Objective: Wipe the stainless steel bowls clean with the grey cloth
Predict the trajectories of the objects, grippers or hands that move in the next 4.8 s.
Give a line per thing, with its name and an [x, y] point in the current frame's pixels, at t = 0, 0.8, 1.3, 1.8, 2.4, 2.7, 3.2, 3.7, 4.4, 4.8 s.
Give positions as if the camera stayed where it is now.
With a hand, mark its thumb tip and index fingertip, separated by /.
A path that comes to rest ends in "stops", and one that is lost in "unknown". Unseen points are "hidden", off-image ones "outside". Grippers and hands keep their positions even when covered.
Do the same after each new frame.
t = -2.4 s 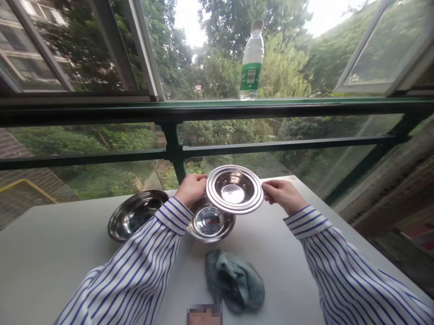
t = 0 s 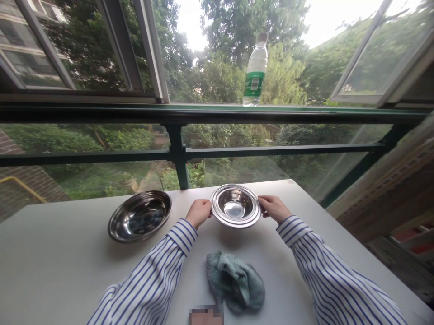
small wide-rimmed steel bowl: [235, 205] [249, 204] [259, 203] stops
stainless steel bowl: [235, 214] [250, 211] [258, 210] hidden hidden hidden hidden hidden hidden hidden

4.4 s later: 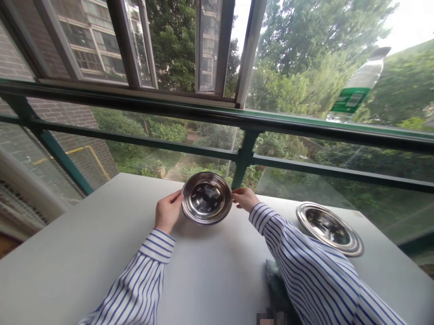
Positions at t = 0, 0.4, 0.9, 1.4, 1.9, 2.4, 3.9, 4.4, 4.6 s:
stainless steel bowl: [207, 198] [228, 201] [266, 226] [274, 234] [298, 238] stops
grey cloth: [277, 285] [277, 285] [277, 285] [277, 285] [282, 294] [300, 274] [293, 251] [273, 246] [270, 248]
left hand: [183, 196]/[182, 190] [198, 194]/[196, 189] [230, 219]/[229, 208] [234, 226]/[230, 212] [234, 224]/[229, 212] [294, 273]/[284, 257] [280, 262]/[272, 249] [256, 227]/[271, 232] [271, 245]/[268, 234]
right hand: [227, 193]/[228, 192] [250, 193]/[251, 195] [277, 216]/[275, 217] [279, 227]/[276, 224] [296, 297]/[284, 276] [309, 281]/[299, 262] [308, 249]/[303, 233] [289, 280]/[272, 271] [286, 289]/[271, 274]

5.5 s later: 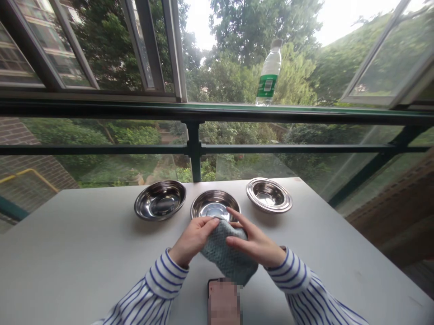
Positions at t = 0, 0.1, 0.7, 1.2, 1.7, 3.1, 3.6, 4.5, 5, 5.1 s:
grey cloth: [228, 252] [228, 252] [242, 223] [244, 209] [228, 224] [211, 231] [211, 230] [208, 228] [207, 229] [213, 230]
left hand: [222, 220]/[227, 230] [224, 220]/[225, 229] [199, 215]/[200, 219] [193, 216]/[193, 207] [192, 220]/[192, 204] [192, 217]/[200, 206] [194, 216]/[202, 205] [192, 215]/[200, 205] stops
right hand: [227, 241]/[224, 212] [227, 236]/[220, 214] [250, 206]/[244, 202] [250, 211]/[249, 199] [223, 240]/[218, 232] [209, 251]/[201, 230] [210, 249]/[202, 230] [206, 249]/[201, 228] [206, 249]/[200, 229] [210, 250]/[203, 232]

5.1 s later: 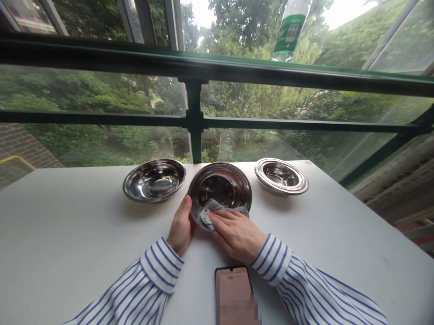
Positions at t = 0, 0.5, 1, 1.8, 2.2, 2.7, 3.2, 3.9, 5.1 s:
grey cloth: [216, 214] [228, 214] [226, 216] [224, 215] [222, 212] [224, 213] [223, 213] [212, 215] [211, 222]
left hand: [190, 195]/[201, 188] [192, 197]/[206, 190] [191, 195]/[204, 187] [192, 195]/[208, 189] [191, 195]/[205, 188] [192, 195]/[208, 189] [192, 195]/[209, 190] [192, 194]/[211, 190] [191, 197]/[206, 188]
right hand: [213, 235]/[204, 216] [223, 234]/[214, 217] [223, 236]/[212, 219] [221, 236]/[210, 219] [217, 233]/[209, 215] [218, 232]/[211, 216] [218, 231]/[210, 215] [211, 236]/[203, 215] [212, 235]/[205, 213]

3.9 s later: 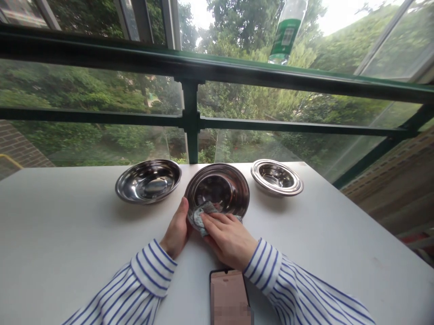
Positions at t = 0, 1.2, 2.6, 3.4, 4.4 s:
grey cloth: [207, 217] [207, 224] [212, 215] [217, 215] [221, 214]
right hand: [206, 238]/[199, 216] [208, 237]/[201, 215] [211, 234]/[204, 215] [216, 233]/[209, 217] [221, 227]/[215, 214]

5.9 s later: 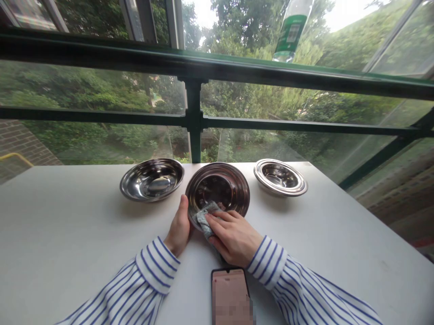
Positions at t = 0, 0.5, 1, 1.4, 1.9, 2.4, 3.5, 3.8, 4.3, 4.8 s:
grey cloth: [207, 218] [217, 217] [213, 215] [210, 220] [214, 222] [211, 218] [208, 218] [223, 219] stops
left hand: [185, 194]/[204, 189] [187, 193]/[206, 187] [193, 197]/[203, 187] [194, 199]/[208, 190] [192, 195]/[208, 188] stops
right hand: [211, 241]/[203, 219] [220, 235]/[212, 219] [215, 231]/[209, 214] [213, 233]/[207, 212] [219, 232]/[211, 217] [216, 234]/[207, 219] [214, 237]/[205, 217] [229, 237]/[216, 223] [231, 237]/[219, 225] [232, 238]/[221, 227]

